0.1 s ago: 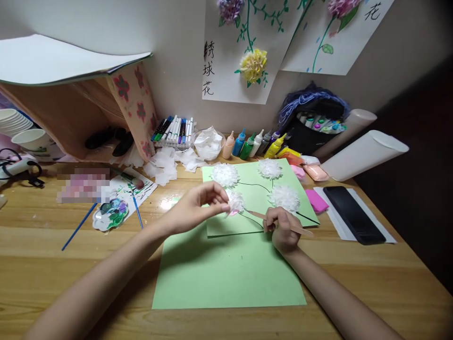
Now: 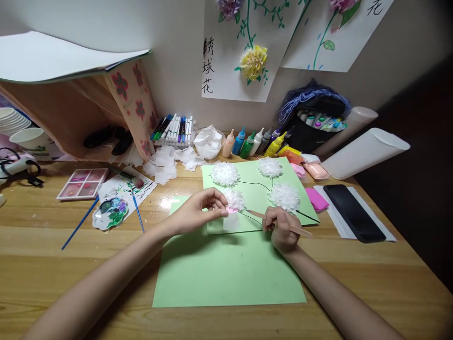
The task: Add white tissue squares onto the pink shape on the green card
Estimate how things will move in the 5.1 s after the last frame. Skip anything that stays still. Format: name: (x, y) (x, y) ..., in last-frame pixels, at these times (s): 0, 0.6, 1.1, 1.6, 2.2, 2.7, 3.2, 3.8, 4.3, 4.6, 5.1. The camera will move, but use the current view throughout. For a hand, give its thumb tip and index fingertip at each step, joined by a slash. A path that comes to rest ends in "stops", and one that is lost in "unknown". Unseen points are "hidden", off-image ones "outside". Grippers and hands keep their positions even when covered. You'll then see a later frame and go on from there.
wooden sculpting tool: (279, 223) (244, 232) (238, 228) (238, 194) (246, 220) (239, 221) (234, 194) (256, 204) (270, 218) stops
white tissue square: (231, 221) (225, 211) (227, 210) hidden hidden hidden hidden hidden hidden hidden hidden
left hand: (230, 211)/(225, 206) (218, 207)/(218, 205) (213, 199)/(214, 198) (212, 197)/(213, 195) (210, 197)/(213, 194) (211, 197)/(213, 196) (211, 197)/(213, 196) (210, 197)/(213, 196) (189, 165)/(190, 165) (185, 161)/(186, 161) (188, 158)/(189, 159)
right hand: (278, 212)/(267, 228) (236, 227)/(235, 236) (229, 221)/(228, 228) (229, 184)/(231, 202) (238, 211)/(237, 227) (229, 213)/(232, 226) (226, 185)/(229, 203) (249, 192)/(246, 212) (266, 207)/(255, 221) stops

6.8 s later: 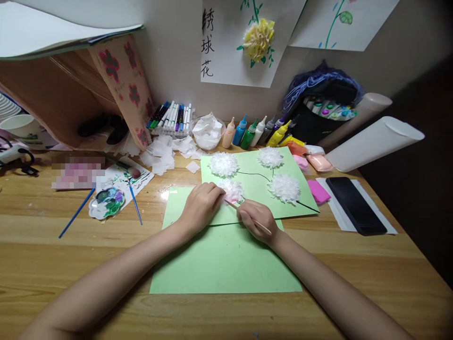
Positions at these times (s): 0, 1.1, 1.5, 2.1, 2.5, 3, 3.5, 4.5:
wooden sculpting tool: (248, 217) (226, 179) (261, 201) (259, 215) (246, 220) (239, 216) (232, 190) (233, 187)
white tissue square: hidden hidden (206, 189) (208, 206) (217, 207) (223, 200) hidden hidden
left hand: (222, 195)/(223, 196) (201, 190)/(210, 187) (200, 181)/(202, 180) (211, 199)/(208, 202) (218, 199)/(215, 201) (219, 196)/(217, 196) (216, 191)/(216, 193) (216, 192)/(216, 192)
right hand: (241, 211)/(239, 222) (216, 173)/(227, 189) (255, 188)/(251, 206) (255, 206)/(249, 222) (240, 214)/(237, 226) (230, 211)/(230, 220) (224, 180)/(227, 197) (226, 177)/(228, 195)

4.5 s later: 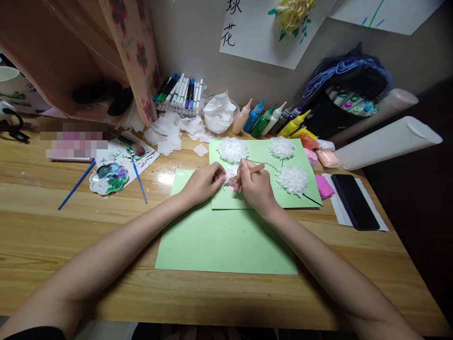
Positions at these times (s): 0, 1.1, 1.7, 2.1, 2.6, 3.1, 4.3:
wooden sculpting tool: (246, 173) (274, 201) (255, 194) (257, 193) (252, 198) (250, 196) (251, 186)
white tissue square: (201, 150) (200, 148) (215, 163) (231, 189) (232, 187) (229, 185) (229, 181)
left hand: (224, 177)/(224, 177) (195, 146)/(191, 148) (215, 159)/(211, 163) (228, 185)/(227, 189) (225, 179)/(226, 182) (224, 178)/(222, 180) (223, 178)/(223, 178)
right hand: (240, 161)/(239, 181) (272, 191)/(258, 205) (249, 186)/(242, 199) (256, 185)/(247, 199) (247, 191)/(242, 203) (245, 190)/(242, 201) (246, 176)/(243, 193)

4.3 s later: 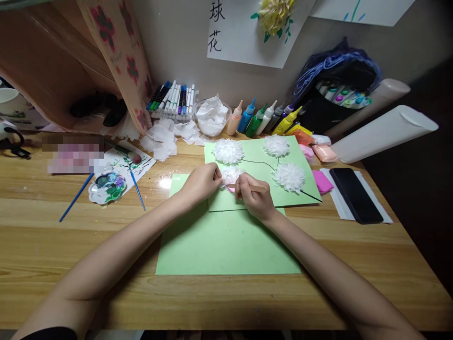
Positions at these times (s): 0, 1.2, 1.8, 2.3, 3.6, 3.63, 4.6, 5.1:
wooden sculpting tool: (246, 187) (265, 206) (265, 207) (264, 208) (277, 202) (277, 202) (251, 197) (239, 165)
left hand: (219, 180)/(219, 180) (162, 147)/(163, 147) (183, 150)/(180, 150) (178, 144)/(180, 144) (233, 188)/(229, 192) (232, 189)/(229, 192) (215, 160)/(213, 171) (215, 162)/(213, 172)
right hand: (240, 177)/(239, 194) (260, 197)/(252, 213) (260, 198)/(252, 214) (259, 198)/(251, 213) (277, 191)/(262, 205) (276, 192)/(262, 206) (245, 189)/(243, 202) (227, 156)/(234, 176)

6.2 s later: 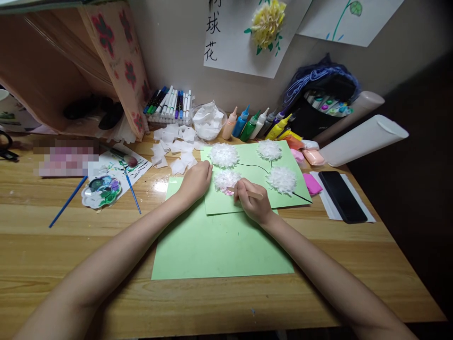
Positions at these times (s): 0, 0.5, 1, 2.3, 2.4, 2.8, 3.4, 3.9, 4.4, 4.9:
wooden sculpting tool: (244, 192) (233, 175) (269, 204) (275, 207) (273, 210) (274, 200) (265, 195) (254, 197) (267, 204) (254, 204)
white tissue square: hidden hidden hidden (233, 192) (230, 193) (233, 194) (248, 186) (237, 189) (233, 188) (229, 190)
left hand: (212, 166)/(210, 174) (212, 166)/(209, 174) (194, 156)/(192, 159) (230, 190)/(228, 195) (226, 189)/(226, 193) (230, 187)/(229, 192) (213, 194)/(208, 195) (210, 172)/(208, 171) (225, 190)/(221, 192) (226, 188)/(218, 191)
right hand: (239, 184)/(237, 199) (224, 165)/(229, 183) (267, 192)/(257, 206) (275, 198)/(263, 210) (272, 200)/(260, 213) (269, 196)/(257, 199) (250, 193)/(257, 196) (241, 196)/(247, 199) (268, 196)/(253, 196) (251, 196)/(243, 203)

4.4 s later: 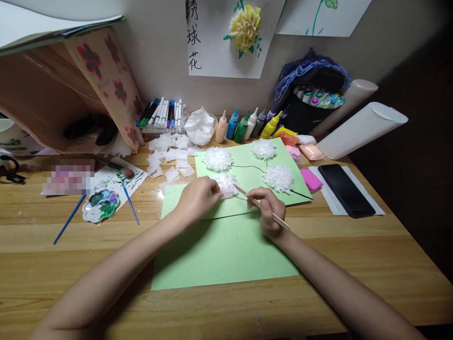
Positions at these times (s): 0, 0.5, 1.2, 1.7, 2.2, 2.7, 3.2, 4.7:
wooden sculpting tool: (261, 206) (248, 206) (237, 183) (244, 175) (261, 199) (263, 200) (256, 199) (249, 198)
white tissue square: hidden hidden hidden hidden hidden (176, 158) (220, 167) (226, 189)
left hand: (221, 194)/(217, 196) (221, 192)/(214, 196) (201, 185)/(199, 183) (201, 186)/(199, 184) (177, 165)/(173, 168) (176, 158)/(176, 161) (211, 160)/(208, 164) (215, 176)/(216, 178)
right hand: (261, 198)/(246, 199) (244, 199)/(238, 207) (229, 172)/(231, 189) (232, 161)/(235, 179) (257, 186)/(249, 203) (258, 186)/(249, 203) (252, 187)/(245, 203) (242, 192)/(240, 203)

